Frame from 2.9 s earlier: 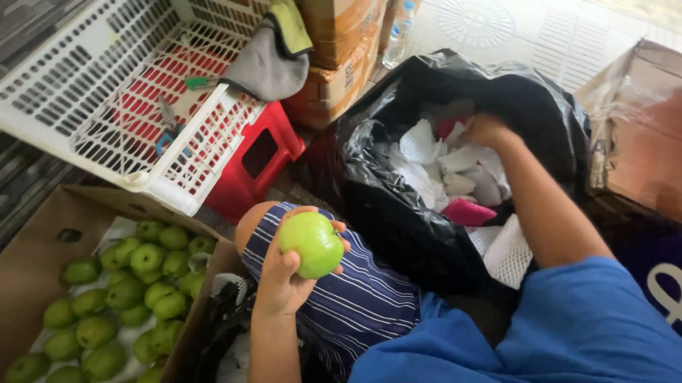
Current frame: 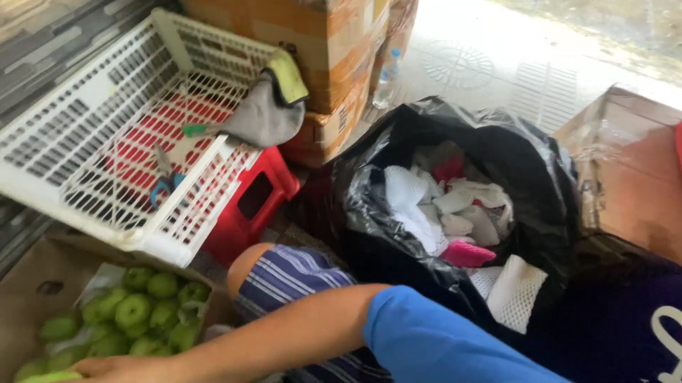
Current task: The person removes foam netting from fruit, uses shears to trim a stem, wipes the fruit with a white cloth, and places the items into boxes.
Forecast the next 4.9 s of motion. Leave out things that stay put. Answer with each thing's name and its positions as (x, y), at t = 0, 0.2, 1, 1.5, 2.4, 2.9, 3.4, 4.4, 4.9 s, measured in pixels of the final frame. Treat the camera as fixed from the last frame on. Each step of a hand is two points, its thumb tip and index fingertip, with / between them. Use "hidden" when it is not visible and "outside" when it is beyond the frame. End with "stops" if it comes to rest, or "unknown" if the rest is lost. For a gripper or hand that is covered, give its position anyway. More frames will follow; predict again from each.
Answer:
right hand: (62, 382)/outside outside outside outside outside/(23, 371) outside outside (42, 382)/(46, 377) outside

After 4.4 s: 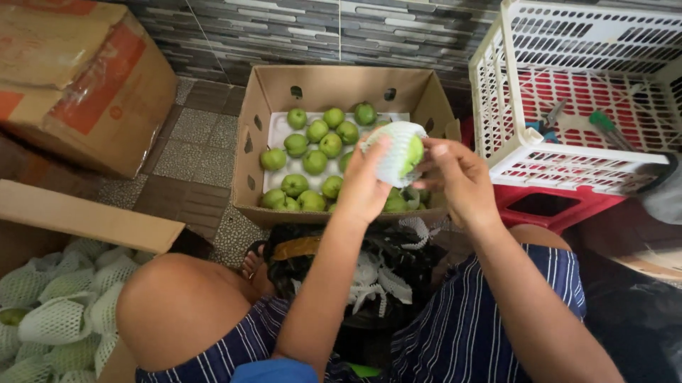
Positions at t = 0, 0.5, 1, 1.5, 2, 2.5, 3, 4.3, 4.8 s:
green guava: (396, 152) (417, 159) (408, 165) (410, 165) (405, 171) (408, 168) (413, 160) (412, 161) (408, 161)
white foam net sleeve: (393, 152) (415, 155) (409, 164) (410, 163) (405, 169) (410, 165) (416, 157) (412, 161) (410, 162)
left hand: (393, 140)/(386, 125) (402, 147)/(383, 115) (383, 139)/(390, 142) (380, 143)/(389, 147) (382, 153)/(380, 149) (392, 148)/(388, 142) (378, 155)/(390, 160) (377, 140)/(415, 150) (381, 139)/(405, 152)
right hand: (440, 143)/(425, 140) (400, 170)/(411, 132) (399, 172)/(407, 140) (406, 169)/(405, 142) (399, 184)/(403, 149) (401, 169)/(408, 146) (411, 162)/(421, 148) (423, 154)/(436, 141) (442, 152)/(438, 149)

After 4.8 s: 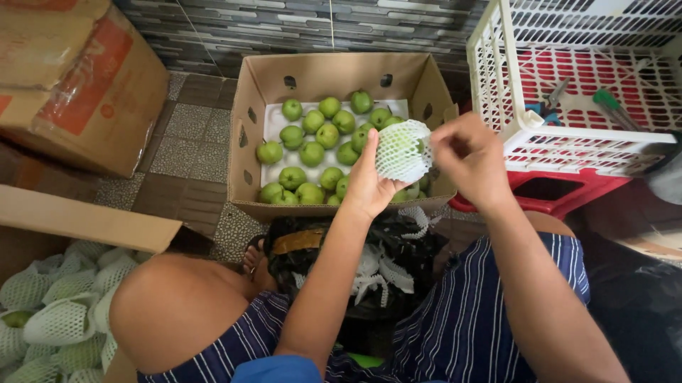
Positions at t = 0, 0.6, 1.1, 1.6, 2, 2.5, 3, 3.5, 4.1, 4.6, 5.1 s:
green guava: (402, 150) (390, 149) (387, 147) (397, 141) (408, 142) (403, 144) (384, 143) (391, 142) (411, 149) (387, 137) (372, 144)
white foam net sleeve: (404, 151) (395, 149) (393, 147) (409, 143) (419, 143) (415, 144) (402, 140) (405, 137) (427, 148) (403, 133) (389, 141)
blue-handled scissors: (549, 104) (549, 104) (549, 104) (549, 104) (549, 104) (549, 104) (549, 104) (549, 104) (546, 101) (627, 48) (446, 264)
left hand: (373, 128)/(399, 140) (357, 127)/(385, 134) (356, 126)/(384, 132) (401, 149)/(382, 112) (438, 166)/(386, 103) (428, 178)/(388, 118) (391, 143)/(377, 119) (379, 131)/(382, 121) (418, 150)/(409, 128) (396, 136)/(385, 115) (384, 143)/(374, 122)
right hand: (436, 140)/(432, 136) (442, 142)/(439, 139) (423, 156)/(420, 151) (432, 151)/(424, 131) (431, 148)/(424, 137) (428, 141)/(419, 131) (451, 152)/(451, 153) (559, 92)/(558, 103) (543, 120)/(556, 119) (652, 88)/(619, 66) (478, 322)/(437, 236)

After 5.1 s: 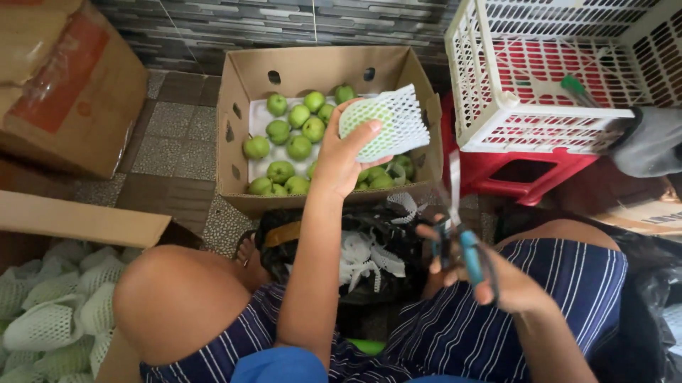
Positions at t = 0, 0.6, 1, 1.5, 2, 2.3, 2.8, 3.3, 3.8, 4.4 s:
green guava: (368, 129) (392, 138) (392, 137) (396, 139) (392, 139) (392, 140) (393, 142) (392, 141) (403, 151) (403, 155)
white foam net sleeve: (385, 126) (407, 140) (406, 140) (407, 142) (407, 142) (406, 143) (406, 144) (405, 143) (414, 154) (414, 157)
blue-handled scissors: (455, 229) (449, 207) (447, 208) (449, 213) (445, 218) (445, 217) (445, 218) (447, 217) (450, 212) (457, 209)
left hand: (380, 126)/(368, 107) (413, 144)/(389, 115) (413, 143)/(389, 113) (418, 147)/(394, 117) (412, 143)/(389, 115) (413, 146)/(391, 117) (415, 149)/(392, 121) (413, 147)/(391, 121) (423, 164)/(403, 128) (425, 169)/(405, 131)
right hand: (482, 291)/(434, 216) (454, 259)/(426, 200) (440, 233)/(426, 203) (434, 230)/(429, 217) (443, 245)/(414, 221) (440, 240)/(414, 222) (437, 235)/(421, 227) (443, 241)/(418, 226) (436, 230)/(419, 218) (445, 222)/(424, 218)

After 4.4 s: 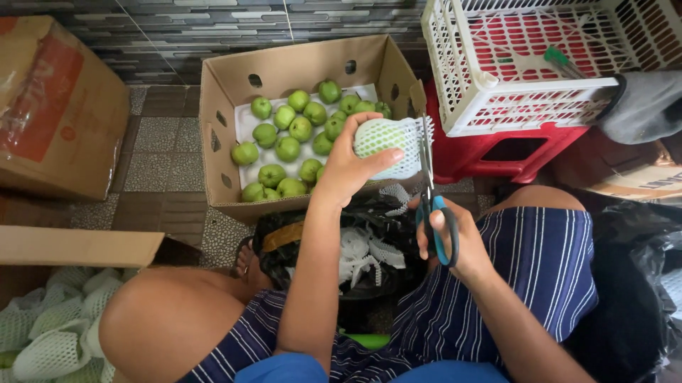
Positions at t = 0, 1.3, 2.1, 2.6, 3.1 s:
green guava: (380, 146) (369, 143) (375, 141) (375, 142) (361, 137)
white foam net sleeve: (392, 147) (378, 143) (385, 141) (384, 142) (369, 137)
blue-handled scissors: (432, 197) (415, 210) stops
left hand: (403, 158)/(382, 121) (381, 161)/(362, 112) (391, 163)/(367, 113) (391, 162)/(367, 112) (375, 147)/(354, 111)
right hand: (430, 210)/(410, 208) (410, 224)/(396, 221) (412, 220)/(397, 218) (409, 216)/(395, 218) (411, 220)/(397, 234)

